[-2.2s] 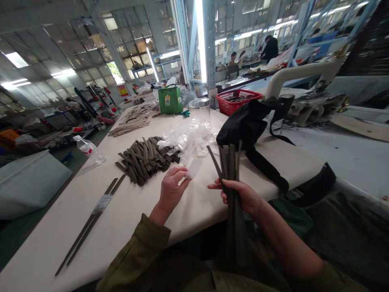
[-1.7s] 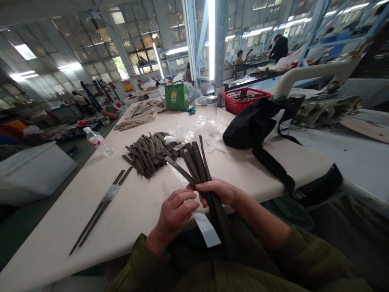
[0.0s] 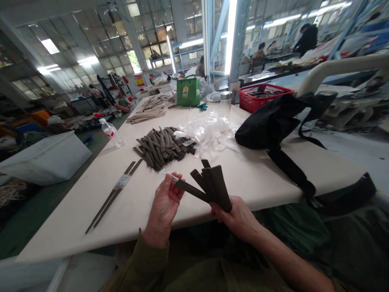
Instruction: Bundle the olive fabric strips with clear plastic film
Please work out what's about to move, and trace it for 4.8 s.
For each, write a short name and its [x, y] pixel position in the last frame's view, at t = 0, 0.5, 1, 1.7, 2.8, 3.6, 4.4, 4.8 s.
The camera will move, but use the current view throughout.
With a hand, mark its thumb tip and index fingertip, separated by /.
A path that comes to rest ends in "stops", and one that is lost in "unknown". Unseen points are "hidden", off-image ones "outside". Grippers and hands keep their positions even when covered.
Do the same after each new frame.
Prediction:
bunch of olive fabric strips: [222, 201] [217, 202] [215, 195] [214, 196] hidden [258, 183] [213, 190] [208, 186]
olive fabric strip: [201, 195] [198, 195] [196, 190] [196, 192] [126, 171] [120, 188] stops
clear plastic film sleeve: [173, 178] [174, 180] [180, 177] [188, 185] [126, 167] [125, 178] stops
clear plastic film sleeve: hidden hidden hidden hidden hidden [203, 150] [202, 207] [201, 211]
left hand: [169, 174]/[172, 175] [175, 177]/[177, 178] [199, 190]/[203, 199] [188, 182]/[192, 182] [128, 170]/[127, 168] [200, 153]/[200, 154] [196, 212]/[204, 211] [197, 204]/[204, 211]
right hand: [213, 204]/[214, 214] [210, 203]/[211, 208] [206, 201]/[207, 214] [203, 201]/[206, 214] unknown

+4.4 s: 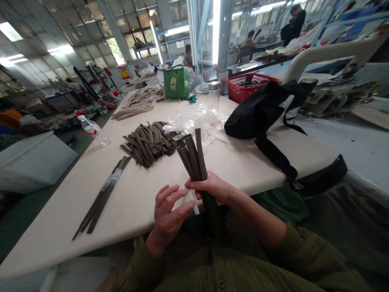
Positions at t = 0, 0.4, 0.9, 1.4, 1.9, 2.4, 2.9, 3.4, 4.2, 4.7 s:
bunch of olive fabric strips: [202, 182] [197, 179] [195, 184] [221, 193] [208, 197] [207, 200] [210, 200] [209, 198] [205, 197] [202, 193]
olive fabric strip: hidden hidden hidden [205, 183] [195, 193] [197, 197] [192, 197] [192, 195] [188, 194] [187, 193]
clear plastic film sleeve: [192, 200] [192, 204] [194, 206] [169, 176] [162, 177] [163, 179] [167, 175] [166, 176] [175, 185] [183, 190]
left hand: [187, 205]/[194, 205] [188, 198]/[196, 203] [200, 211]/[199, 210] [169, 182]/[172, 186] [164, 178]/[169, 179] [173, 180]/[175, 181] [177, 183]/[180, 183] [177, 186]/[180, 182] [166, 178]/[167, 173] [173, 182]/[178, 178]
right hand: [188, 186]/[187, 187] [187, 191]/[186, 192] [189, 195]/[186, 196] [206, 192]/[207, 201] [199, 204]/[204, 215] [198, 208]/[202, 219] [201, 205]/[203, 215] [198, 198]/[202, 212] [195, 198]/[199, 210] [192, 195]/[197, 208]

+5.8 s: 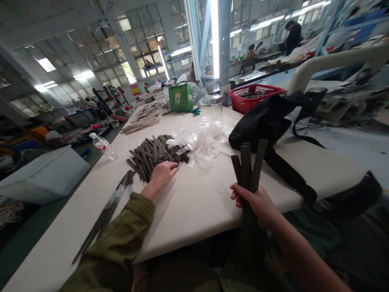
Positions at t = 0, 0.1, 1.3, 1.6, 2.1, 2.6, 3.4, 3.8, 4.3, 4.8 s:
bunch of olive fabric strips: [248, 195] [249, 195] [221, 193] [223, 192] [245, 199] [227, 219] [220, 214] [212, 213] [209, 216] [205, 215]
olive fabric strip: hidden hidden hidden hidden hidden [207, 209] [195, 209] [190, 208] [186, 210] [185, 211]
clear plastic film sleeve: hidden [191, 164] [202, 201] [203, 200] [188, 179] [181, 184] [166, 185] [171, 190] [169, 195] [187, 210]
left hand: [175, 169]/[176, 167] [189, 168]/[188, 167] [203, 202]/[206, 208] [207, 205]/[207, 210] [188, 187]/[187, 190] [183, 184]/[185, 185] [173, 189]/[172, 188] [181, 197]/[185, 193] [172, 194]/[176, 194] [179, 196]/[184, 198]
right hand: [232, 184]/[231, 189] [233, 184]/[232, 190] [207, 194]/[206, 187] [212, 193]/[209, 187] [232, 190]/[230, 204] [212, 217]/[215, 235] [207, 216]/[211, 232] [197, 213]/[202, 226] [195, 217]/[200, 231] [193, 216]/[198, 228]

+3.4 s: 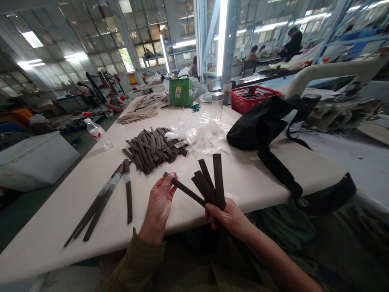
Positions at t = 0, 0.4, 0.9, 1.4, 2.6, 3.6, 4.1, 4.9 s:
bunch of olive fabric strips: [217, 203] [209, 201] [206, 204] [203, 203] [234, 184] [214, 180] [240, 210] [233, 210]
olive fabric strip: [194, 196] [191, 195] [188, 197] [187, 197] [118, 194] stops
olive fabric strip: hidden hidden hidden hidden hidden hidden [222, 197] [207, 198]
clear plastic film sleeve: [167, 174] [172, 178] [170, 183] [187, 197] [122, 178] stops
clear plastic film sleeve: [231, 198] [231, 198] [231, 198] [231, 198] [215, 192] [206, 191] [179, 183] [182, 178]
left hand: [173, 177]/[172, 177] [181, 185]/[184, 182] [173, 182]/[175, 183] [179, 184]/[183, 187] [195, 183]/[193, 181] [214, 200]/[215, 199] [187, 179]/[189, 182] [194, 187]/[195, 188]
right hand: [204, 204]/[207, 219] [195, 200]/[199, 213] [193, 205]/[197, 217] [191, 203]/[195, 215] [222, 185]/[222, 185] [198, 176]/[201, 181] [225, 203]/[229, 223] [218, 207]/[223, 223]

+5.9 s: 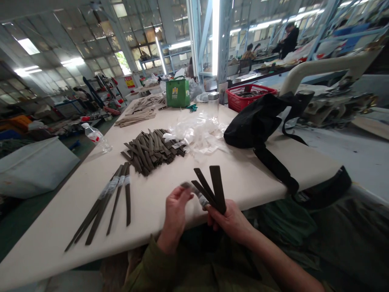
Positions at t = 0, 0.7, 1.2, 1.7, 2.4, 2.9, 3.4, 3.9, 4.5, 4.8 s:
bunch of olive fabric strips: [220, 207] [214, 206] [210, 205] [225, 194] [237, 189] [237, 188] [238, 185] [213, 185] [212, 185] [221, 197]
olive fabric strip: [204, 201] [196, 199] [193, 200] [155, 183] [113, 193] hidden hidden hidden hidden hidden
clear plastic film sleeve: [198, 195] [189, 193] [189, 198] [153, 180] [118, 182] hidden hidden hidden hidden hidden
clear plastic film sleeve: hidden hidden hidden hidden hidden [194, 152] [198, 160] [201, 199] [190, 188] [176, 180]
left hand: [190, 187]/[191, 186] [176, 180]/[177, 176] [177, 185]/[178, 183] [148, 170]/[153, 168] [178, 160]/[177, 160] [194, 155]/[193, 156] [201, 160]/[202, 160] [194, 190]/[199, 192] [205, 202]/[208, 205] [179, 181]/[180, 185]
right hand: [205, 205]/[210, 222] [200, 205]/[205, 221] [194, 207]/[200, 222] [212, 184]/[207, 186] [226, 178]/[220, 179] [225, 179]/[218, 180] [226, 174]/[219, 178] [199, 187]/[195, 182] [198, 185]/[196, 178] [212, 192]/[208, 202]

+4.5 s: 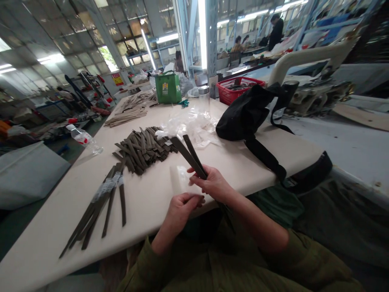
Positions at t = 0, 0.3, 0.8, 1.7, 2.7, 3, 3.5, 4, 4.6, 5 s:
bunch of olive fabric strips: [205, 178] [214, 189] [206, 196] [207, 192] [202, 196] [217, 185] [219, 181] [221, 179] [222, 179] [275, 168]
olive fabric strip: hidden [203, 182] [195, 189] [191, 186] [186, 189] [130, 179] [122, 187] [114, 195] stops
olive fabric strip: hidden hidden hidden hidden hidden hidden hidden hidden [214, 186] [267, 159]
clear plastic film sleeve: [184, 182] [169, 176] [173, 175] [172, 173] [185, 190] [120, 168] [114, 177] [109, 183] stops
left hand: [199, 195]/[203, 198] [172, 176]/[173, 180] [178, 177]/[181, 179] [186, 181]/[189, 182] [185, 185]/[189, 185] [128, 163]/[130, 158] [126, 164]/[125, 162] [149, 145]/[145, 146] [227, 226]/[223, 213] [233, 194]/[234, 191]
right hand: [191, 179]/[189, 173] [205, 184]/[202, 195] [198, 194]/[199, 205] [195, 194]/[198, 202] [190, 193]/[194, 206] [204, 176]/[202, 181] [208, 174]/[204, 180] [210, 172]/[205, 180] [212, 166]/[205, 168] [263, 153]/[255, 160]

